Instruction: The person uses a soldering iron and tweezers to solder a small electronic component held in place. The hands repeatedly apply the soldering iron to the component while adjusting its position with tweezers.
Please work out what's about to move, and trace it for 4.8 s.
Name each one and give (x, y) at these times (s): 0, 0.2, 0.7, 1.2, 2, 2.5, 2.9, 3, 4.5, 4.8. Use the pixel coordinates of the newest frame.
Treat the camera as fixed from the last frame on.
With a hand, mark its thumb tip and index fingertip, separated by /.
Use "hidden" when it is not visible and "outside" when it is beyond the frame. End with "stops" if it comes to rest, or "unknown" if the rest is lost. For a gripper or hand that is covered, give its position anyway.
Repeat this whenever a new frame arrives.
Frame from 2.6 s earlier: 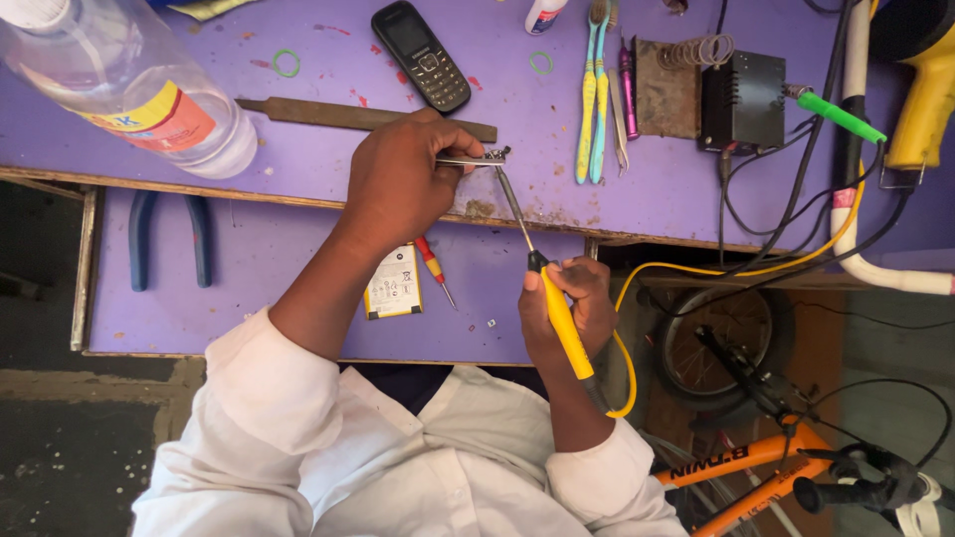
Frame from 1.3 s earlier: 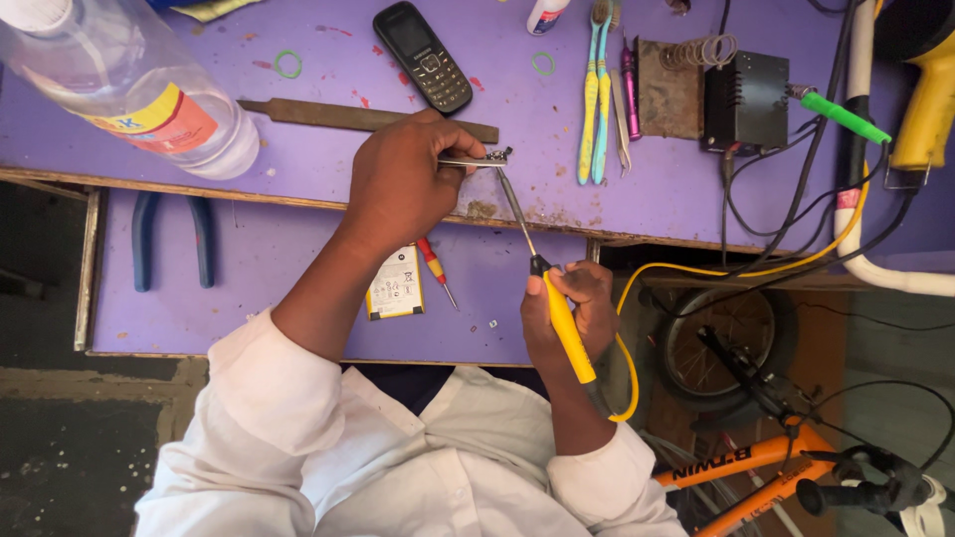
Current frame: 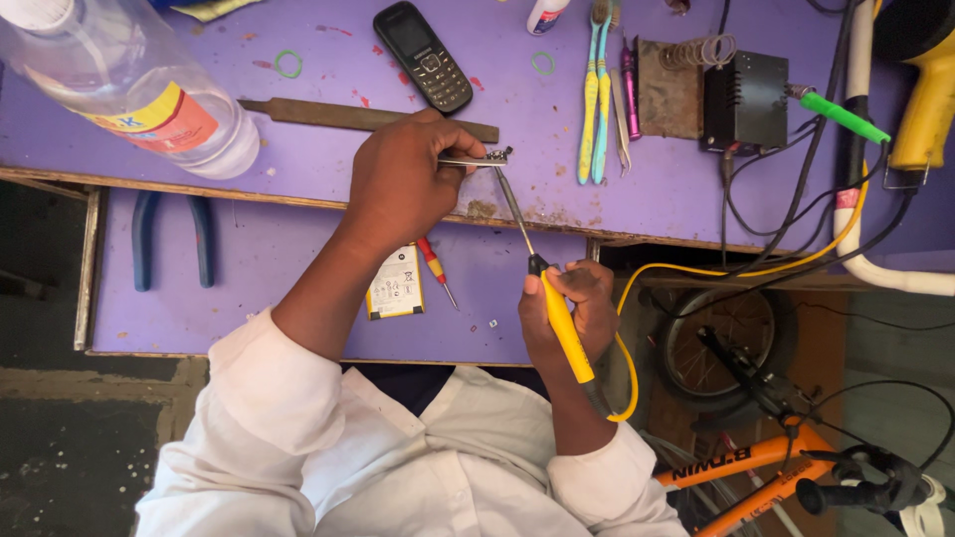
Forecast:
yellow soldering iron: (558, 309) (557, 309) (548, 311) (559, 307) (573, 310) (560, 306) (630, 319) (637, 324) (586, 367) (580, 316)
metal tweezers: (464, 161) (466, 161) (464, 161) (463, 161) (464, 161) (463, 161) (465, 167) (464, 164) (370, 167) (370, 155)
flat metal file: (372, 119) (372, 119) (372, 119) (372, 119) (372, 119) (372, 119) (372, 119) (372, 119) (371, 140) (372, 129)
left hand: (460, 170)/(477, 153) (460, 170)/(477, 153) (457, 170)/(476, 155) (458, 170)/(477, 154) (458, 169)/(477, 154) (460, 168)/(477, 153) (457, 178)/(471, 157) (457, 180)/(470, 162) (371, 160)/(373, 125) (361, 152)/(371, 116)
right hand: (524, 277)/(554, 276) (524, 278)/(555, 276) (519, 280)/(547, 283) (528, 279)/(557, 277) (538, 275)/(566, 278) (522, 274)/(556, 276) (605, 297)/(646, 295) (616, 308)/(649, 298) (542, 334)/(567, 319) (535, 285)/(561, 270)

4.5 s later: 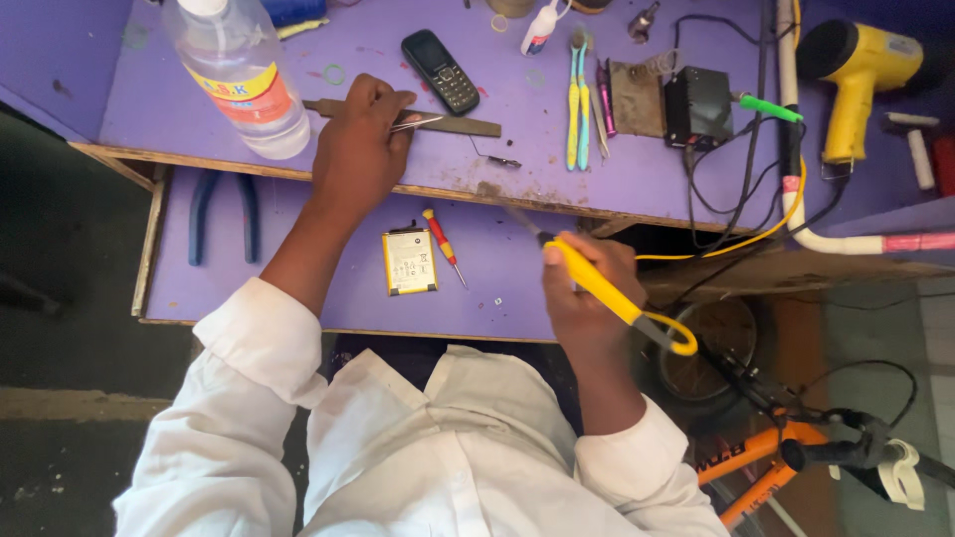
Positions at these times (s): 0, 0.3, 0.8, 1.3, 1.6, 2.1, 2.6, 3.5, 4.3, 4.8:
yellow soldering iron: (585, 273) (578, 230) (575, 245) (531, 190) (567, 181) (607, 172) (613, 136) (579, 212) (680, 312) (661, 261)
metal tweezers: (413, 124) (410, 121) (404, 116) (396, 108) (397, 107) (396, 106) (393, 106) (393, 106) (497, 151) (449, 133)
small circuit board with thin wire: (503, 161) (503, 161) (503, 161) (503, 161) (503, 161) (503, 161) (503, 161) (503, 161) (501, 159) (469, 162)
left hand: (415, 119)/(418, 91) (403, 119)/(413, 90) (387, 119)/(404, 88) (382, 116)/(384, 53) (382, 113)/(378, 44) (380, 112)/(378, 42) (376, 112)/(378, 42) (379, 113)/(378, 51) (490, 160)/(497, 147) (457, 151)/(449, 130)
right hand: (549, 249)/(568, 236) (542, 209)/(562, 196) (544, 222)/(559, 214) (495, 169)/(509, 156) (532, 151)/(547, 144) (567, 147)/(580, 142) (594, 113)/(588, 125) (551, 190)/(554, 190) (684, 299)/(689, 288) (644, 271)/(659, 241)

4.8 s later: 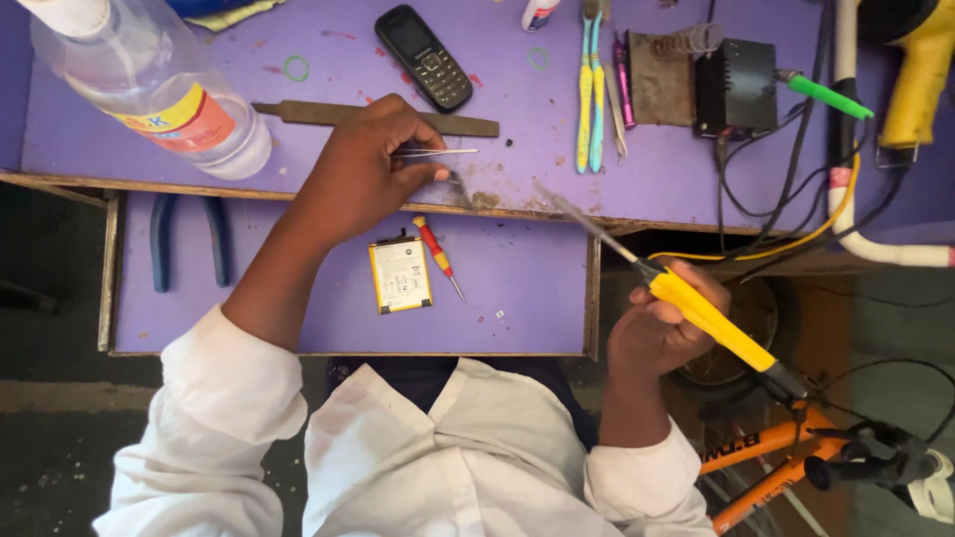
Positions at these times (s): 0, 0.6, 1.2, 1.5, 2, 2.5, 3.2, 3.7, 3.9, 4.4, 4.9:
yellow soldering iron: (688, 303) (544, 220) (490, 173) (623, 258) (651, 318) (624, 316) (652, 313) (625, 369) (621, 367) (629, 360) (630, 366)
metal tweezers: (433, 152) (413, 116) (391, 115) (413, 149) (395, 154) (389, 139) hidden hidden hidden hidden hidden
flat metal file: (373, 118) (384, 115) (385, 96) (394, 130) (373, 142) (371, 132) stops
left hand: (444, 174)/(432, 148) (402, 129)/(411, 85) (375, 116)/(389, 80) (389, 145)/(409, 123) (369, 161)/(391, 138) (374, 151)/(382, 127) (602, 436)/(625, 429) outside outside (353, 444)/(352, 429) (298, 440)/(286, 425)
right hand: (667, 320)/(685, 272) (488, 210)/(536, 181) (448, 170)/(487, 131) (549, 221)/(633, 223) (580, 284)/(665, 292) (579, 303)/(633, 292) (675, 268)/(641, 261) (615, 368)/(640, 339) (606, 369)/(632, 337) (617, 360)/(639, 333) (621, 365)/(650, 336)

